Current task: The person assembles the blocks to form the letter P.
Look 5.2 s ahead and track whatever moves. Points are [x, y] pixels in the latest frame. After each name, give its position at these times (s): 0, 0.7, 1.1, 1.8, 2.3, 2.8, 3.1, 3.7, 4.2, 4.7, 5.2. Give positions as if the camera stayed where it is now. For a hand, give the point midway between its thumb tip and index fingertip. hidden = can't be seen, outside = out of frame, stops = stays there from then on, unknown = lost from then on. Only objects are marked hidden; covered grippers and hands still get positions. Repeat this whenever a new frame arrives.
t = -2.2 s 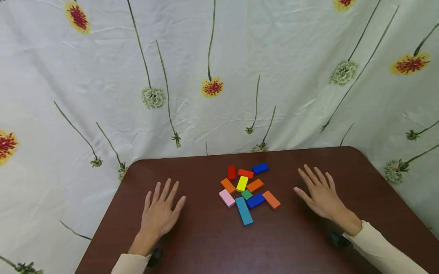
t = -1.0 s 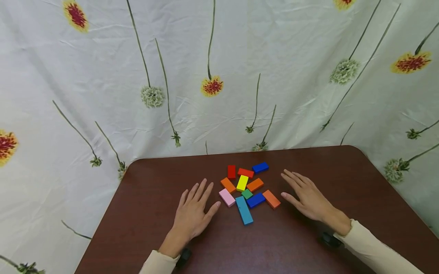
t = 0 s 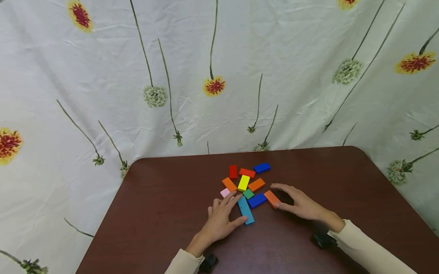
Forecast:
long light blue block: [246, 211] [246, 211] [246, 211] [243, 217] [236, 243] [229, 260] stops
salmon orange block: [272, 199] [272, 199] [272, 199] [272, 199] [272, 199] [272, 199] [272, 199] [273, 200] [271, 192] [252, 205] [235, 224]
left hand: [237, 205] [240, 211] [239, 212] [236, 219] [230, 245] [224, 265] stops
right hand: [264, 194] [264, 199] [263, 199] [263, 200] [263, 200] [262, 200] [262, 200] [263, 199] [260, 193] [241, 206] [224, 224]

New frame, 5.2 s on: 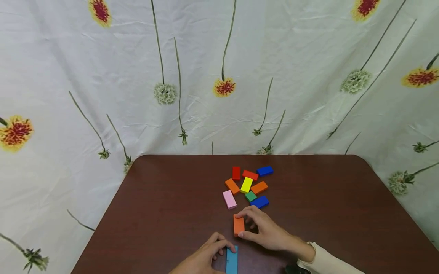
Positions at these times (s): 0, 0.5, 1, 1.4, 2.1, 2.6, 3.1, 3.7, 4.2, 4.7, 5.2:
salmon orange block: [239, 225] [234, 227] [234, 231] stops
right hand: [228, 224] [223, 226] [224, 228] [223, 229] [223, 231] [223, 232] [222, 231] [223, 231] [226, 220] [224, 201] [219, 200]

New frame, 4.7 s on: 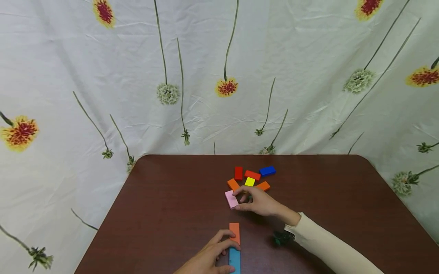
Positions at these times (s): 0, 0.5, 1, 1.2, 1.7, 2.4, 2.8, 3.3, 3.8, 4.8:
pink block: [232, 199] [231, 200] [232, 199] [233, 201] [234, 207] [234, 212] stops
right hand: [226, 201] [221, 200] [223, 203] [223, 204] [225, 210] [224, 215] [224, 215] [224, 214] [224, 213] [227, 188]

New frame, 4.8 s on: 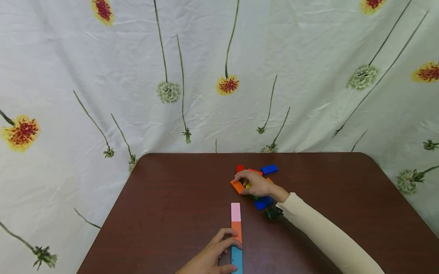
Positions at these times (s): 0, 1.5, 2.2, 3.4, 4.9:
right hand: [229, 187] [224, 194] [224, 195] [226, 194] [232, 176]

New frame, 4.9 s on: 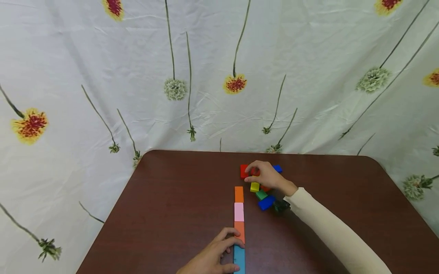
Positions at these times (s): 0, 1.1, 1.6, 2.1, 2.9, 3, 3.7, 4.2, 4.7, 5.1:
dark red block: [244, 171] [244, 172] [241, 176] [240, 178] stops
right hand: [237, 176] [237, 175] [234, 179] [233, 181] [233, 181] [233, 181] [232, 181] [232, 183] stops

